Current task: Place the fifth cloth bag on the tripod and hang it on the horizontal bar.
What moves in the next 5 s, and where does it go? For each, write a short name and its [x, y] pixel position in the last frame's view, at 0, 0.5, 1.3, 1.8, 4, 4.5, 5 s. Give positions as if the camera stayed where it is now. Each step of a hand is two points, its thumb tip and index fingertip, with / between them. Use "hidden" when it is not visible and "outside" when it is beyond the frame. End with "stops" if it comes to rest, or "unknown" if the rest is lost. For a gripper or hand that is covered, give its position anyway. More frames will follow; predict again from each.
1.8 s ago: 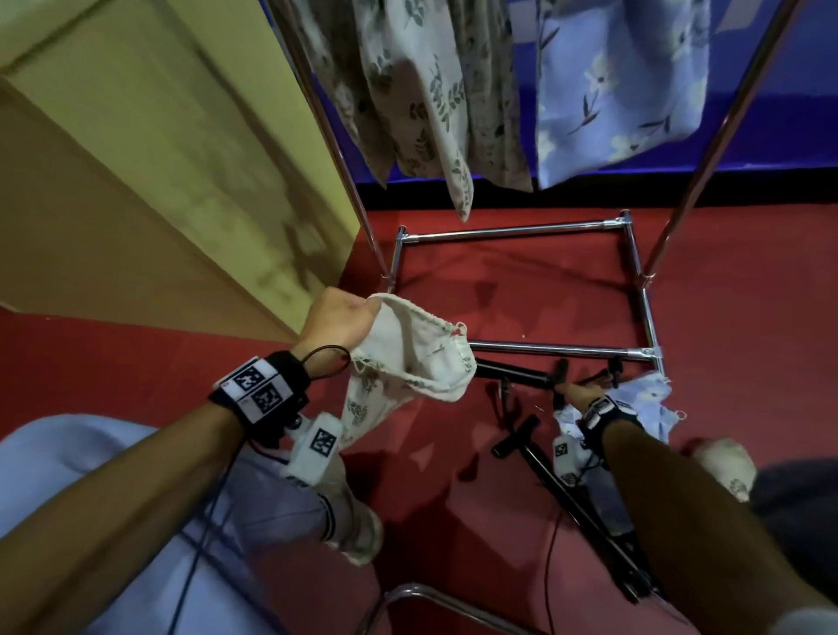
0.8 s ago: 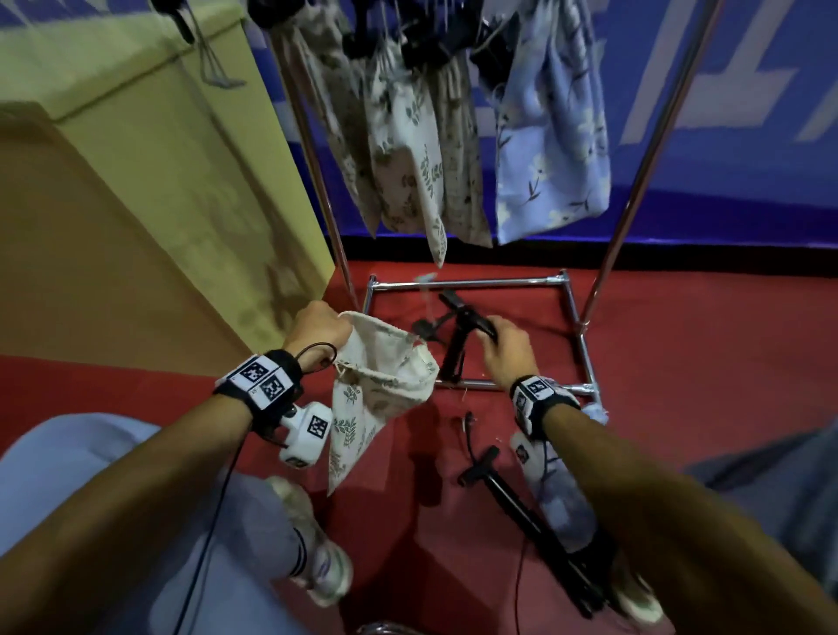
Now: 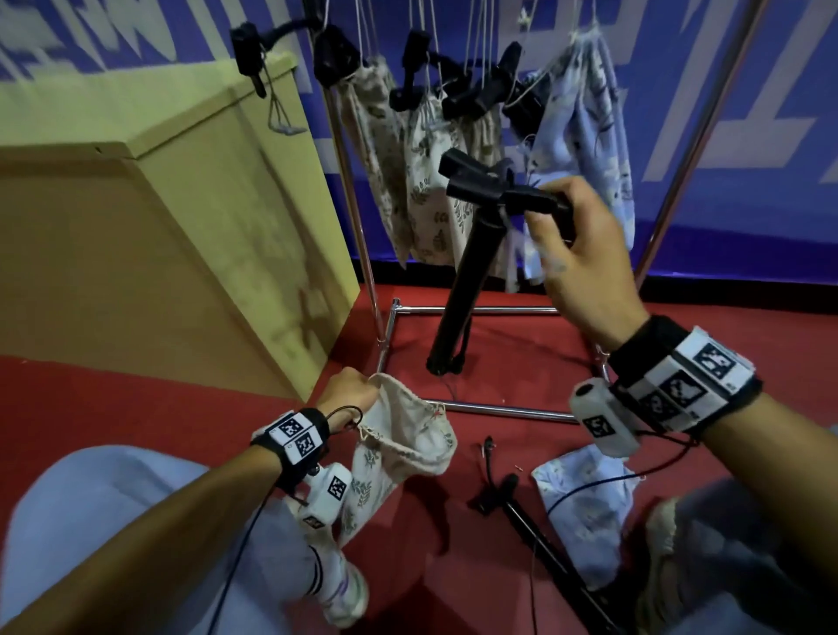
white leaf-print drawstring bag: [393, 443] [387, 442] [437, 419] [499, 435] [484, 433] [468, 420] [459, 416]
black T-handled pump (tripod): [471, 268] [438, 277] [451, 354] [521, 355] [482, 360] [457, 328] [440, 331]
left hand: [380, 375]/[367, 402] [378, 376]/[368, 406] [435, 327]/[444, 343] [494, 336]/[503, 346] unknown
right hand: [533, 202]/[531, 209] [508, 200]/[505, 208] [453, 386]/[466, 360] [536, 327]/[506, 339] [530, 322]/[497, 338] [481, 389]/[492, 354] [494, 350]/[500, 354]

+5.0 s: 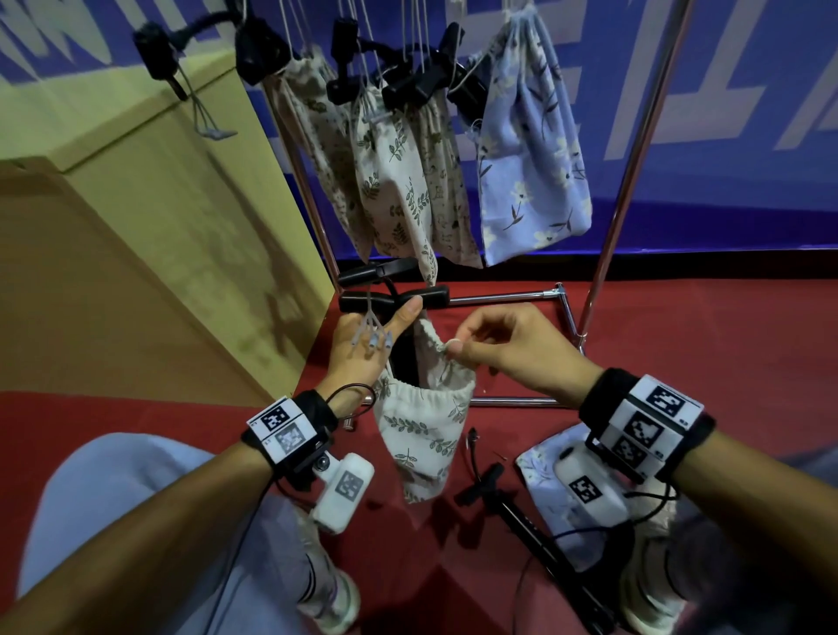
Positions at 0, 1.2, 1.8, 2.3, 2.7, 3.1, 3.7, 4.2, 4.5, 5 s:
white leaf-print drawstring bag: [424, 416] [456, 346] [453, 402] [447, 412] [448, 426] [463, 407] [477, 418] [495, 420] [466, 425] [478, 391]
black T-handled pump (tripod): [402, 330] [433, 315] [434, 368] [449, 360] [460, 364] [466, 361] [477, 363] [488, 359] [472, 354] [487, 323]
left hand: [392, 325]/[391, 317] [305, 325]/[281, 322] [357, 264]/[362, 265] [430, 264]/[425, 194] [443, 253]/[422, 199] [443, 247]/[450, 256] [452, 259]/[460, 269] [475, 289]/[472, 304] [461, 256]/[454, 291] [425, 247]/[419, 269]
right hand: [451, 347]/[459, 351] [592, 274]/[604, 281] [497, 237]/[497, 248] [429, 274]/[434, 253] [430, 275]/[427, 258] [436, 269]/[430, 264] [459, 259]/[454, 262] [468, 237]/[475, 238] [499, 206]/[488, 270] [526, 227]/[572, 245]

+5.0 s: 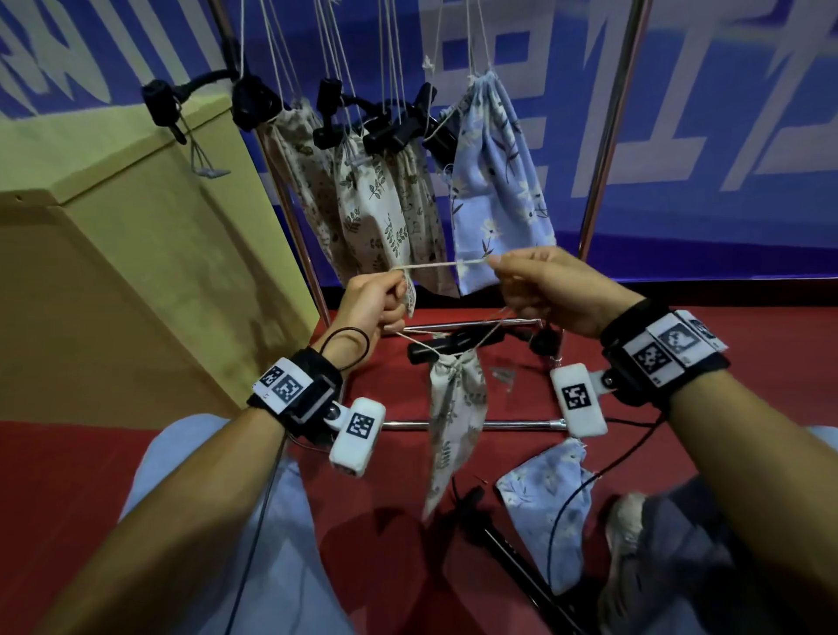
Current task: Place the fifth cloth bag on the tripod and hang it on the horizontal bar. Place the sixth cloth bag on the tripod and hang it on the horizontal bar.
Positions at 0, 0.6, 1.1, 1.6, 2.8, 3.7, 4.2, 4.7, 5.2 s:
white leaf-print drawstring bag: [456, 412] [523, 341] [570, 172] [530, 212] [527, 234] stops
black T-handled pump (tripod): [457, 344] [548, 233] outside [528, 93] [531, 120] stops
blue floral drawstring bag: [547, 504] [547, 504] [547, 504] [547, 504] [547, 504] [547, 504] [548, 473] [568, 445] [448, 370]
left hand: [402, 275]/[395, 296] [504, 117]/[481, 157] outside outside [529, 12]/[504, 9] [450, 519]/[461, 493] [550, 564]/[557, 542] [568, 426]/[557, 435] [438, 293]/[454, 310]
right hand: [489, 259]/[528, 274] [608, 92]/[630, 125] outside outside [584, 32]/outside [508, 376]/[507, 376] [534, 360]/[533, 365] [581, 356]/[581, 358] [484, 391]/[493, 389]

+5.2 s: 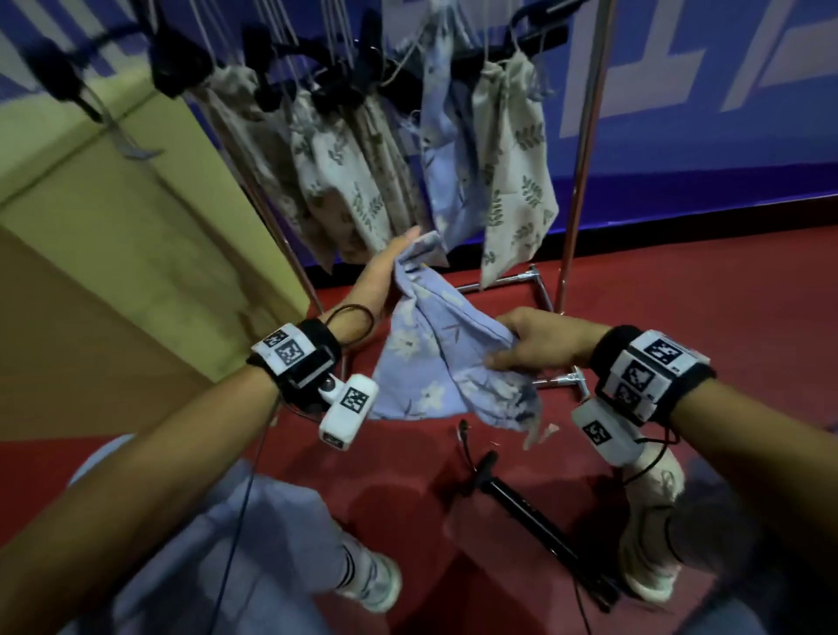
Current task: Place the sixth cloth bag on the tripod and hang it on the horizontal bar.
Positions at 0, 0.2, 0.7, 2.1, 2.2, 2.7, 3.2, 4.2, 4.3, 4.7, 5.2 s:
blue floral drawstring bag: [445, 351] [438, 344] [395, 378] [359, 373] [348, 379] [387, 358] [394, 362] [402, 398] [397, 390] [402, 413] [385, 404]
left hand: [426, 264]/[446, 281] [389, 286]/[358, 278] [416, 343]/[405, 351] [366, 306]/[353, 328] [354, 309]/[335, 330] [367, 333]/[347, 354] [376, 343]/[352, 374] [391, 306]/[406, 328] [381, 305]/[398, 310] [397, 310]/[393, 335] [378, 328]/[366, 366]
right hand: [487, 365]/[497, 361] [478, 339]/[483, 350] [420, 313]/[422, 328] [494, 359]/[503, 371] [506, 406]/[517, 415] [494, 444]/[493, 438] [489, 430]/[495, 425] [442, 351]/[441, 348] [442, 354]/[439, 357] [436, 377]/[431, 358] [489, 414]/[508, 407]

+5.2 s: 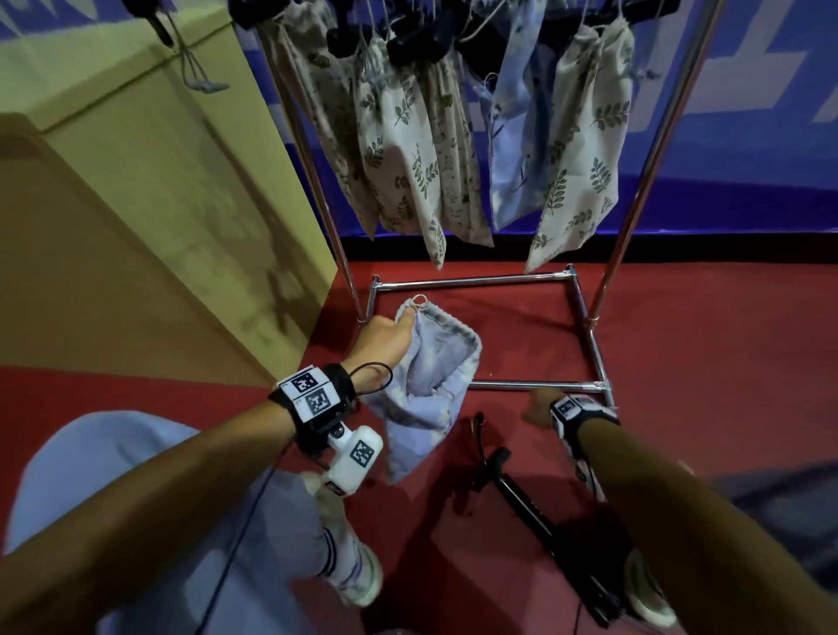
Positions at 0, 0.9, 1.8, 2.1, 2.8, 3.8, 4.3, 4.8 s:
blue floral drawstring bag: [427, 382] [428, 402] [414, 436] [423, 449] [411, 394] [440, 424] [471, 459] [482, 468]
black T-handled pump (tripod): [547, 537] [530, 529] [505, 282] [492, 274] [470, 285] [466, 357] [454, 381] [442, 393]
left hand: [414, 304]/[398, 342] [416, 338]/[392, 365] [407, 351]/[388, 388] [425, 353]/[407, 387] [390, 292]/[420, 304] [418, 328]/[423, 342] [387, 313]/[391, 319] [469, 371]/[439, 378]
right hand: [511, 410]/[531, 405] [494, 487]/[501, 479] [488, 231]/[499, 230] [492, 217]/[504, 217] [455, 283]/[464, 274] [437, 385]/[456, 389] [435, 419]/[458, 413] [432, 429]/[435, 424]

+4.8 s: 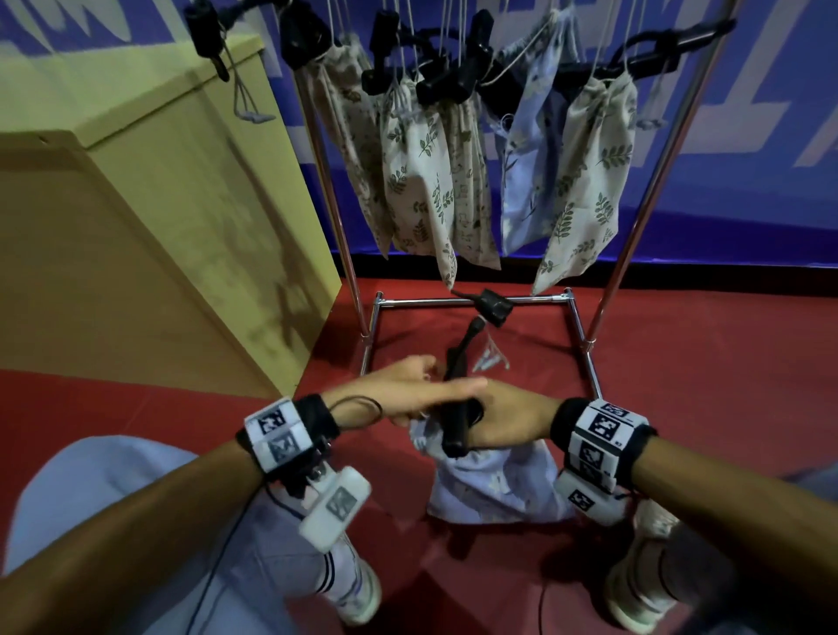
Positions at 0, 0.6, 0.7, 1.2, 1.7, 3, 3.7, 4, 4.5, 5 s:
blue floral drawstring bag: [495, 478] [459, 426] [459, 423] [462, 425] [453, 418] [447, 389] [464, 404] [454, 413] [497, 417] [524, 419]
black T-handled pump (tripod): [457, 406] [420, 374] [418, 373] [404, 365] [404, 365] [447, 348] [450, 362] [482, 361] [504, 348] [513, 350]
left hand: [485, 385]/[454, 391] [420, 338]/[404, 354] [418, 338]/[401, 354] [411, 335]/[391, 350] [403, 334]/[385, 350] [346, 299]/[345, 307] [389, 286]/[387, 293] [463, 282]/[460, 257] [438, 256]/[444, 230] [476, 229]/[471, 209]
right hand: [447, 440]/[450, 435] [501, 418]/[506, 384] [498, 412]/[503, 406] [484, 385]/[480, 371] [475, 362]/[490, 383] [530, 318]/[552, 309] [506, 276]/[518, 269] [461, 294]/[468, 265] [465, 279]/[460, 249] [518, 259]/[497, 246]

